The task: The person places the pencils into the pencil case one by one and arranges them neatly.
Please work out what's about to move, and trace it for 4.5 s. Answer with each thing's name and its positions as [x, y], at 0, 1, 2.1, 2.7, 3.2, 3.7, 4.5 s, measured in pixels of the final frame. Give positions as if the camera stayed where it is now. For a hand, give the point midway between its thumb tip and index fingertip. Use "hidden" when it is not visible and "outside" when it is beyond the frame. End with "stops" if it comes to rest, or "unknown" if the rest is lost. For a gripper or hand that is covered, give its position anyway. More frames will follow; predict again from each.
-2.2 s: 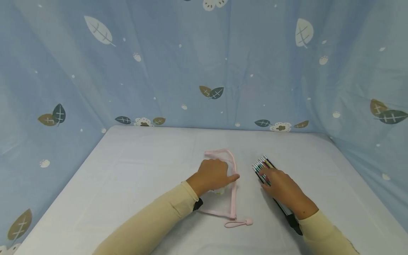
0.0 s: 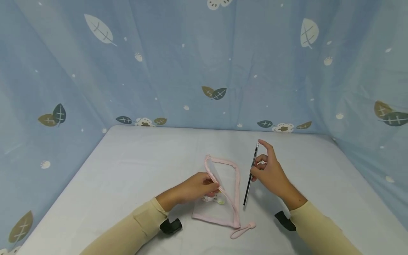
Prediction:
black pencil: [251, 175] [227, 187] [225, 193] stops
left hand: [219, 190] [219, 190] [207, 183] stops
right hand: [255, 155] [228, 167] [222, 173] [228, 171] [246, 169] [255, 169] [261, 173]

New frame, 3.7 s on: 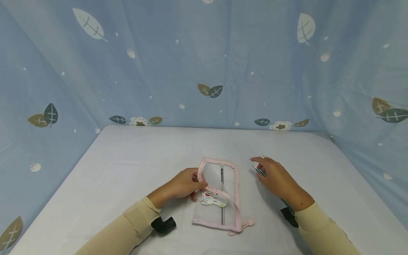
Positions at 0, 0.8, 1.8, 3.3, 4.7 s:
teal striped pencil: hidden hidden [267, 189] [261, 175] [236, 182]
right hand: [253, 168] [258, 172] [255, 174] [262, 151] [233, 158]

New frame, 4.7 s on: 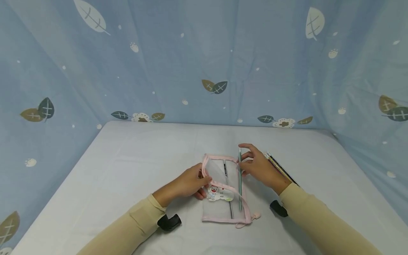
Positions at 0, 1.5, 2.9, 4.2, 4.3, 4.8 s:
teal striped pencil: [240, 179] [231, 188] stops
right hand: [238, 155] [225, 167] [262, 155] [263, 168] stops

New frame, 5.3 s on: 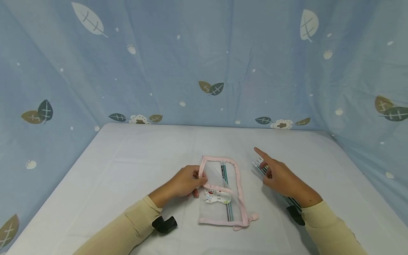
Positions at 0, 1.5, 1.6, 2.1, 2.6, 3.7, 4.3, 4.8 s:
teal striped pencil: [270, 184] [260, 175] [259, 173] [254, 170] [250, 172] [241, 188] [235, 189] [232, 191]
right hand: [259, 164] [261, 151] [261, 150] [260, 149] [256, 152] [241, 164] [230, 167] [225, 170]

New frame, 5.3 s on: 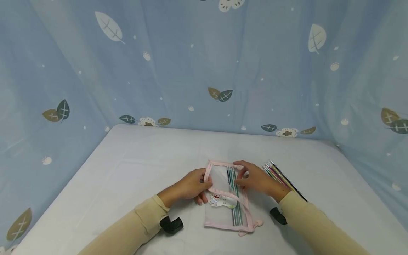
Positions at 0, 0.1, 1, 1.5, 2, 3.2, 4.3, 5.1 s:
dark striped pencil: hidden hidden hidden hidden hidden [279, 193] [271, 188] [253, 183]
right hand: [233, 173] [235, 173] [263, 173] [266, 175] [266, 178] [265, 173] [273, 157] [255, 155]

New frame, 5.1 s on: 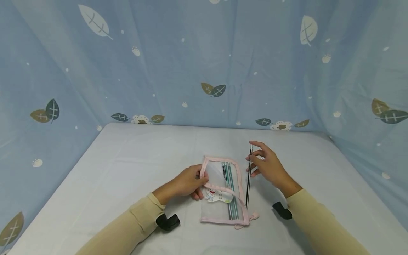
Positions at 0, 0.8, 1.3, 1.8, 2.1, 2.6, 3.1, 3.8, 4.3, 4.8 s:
dark striped pencil: [249, 177] [239, 185] [236, 190] stops
right hand: [249, 149] [234, 159] [229, 166] [227, 168] [227, 167] [237, 166] [252, 164] [261, 161] [264, 164] [263, 166]

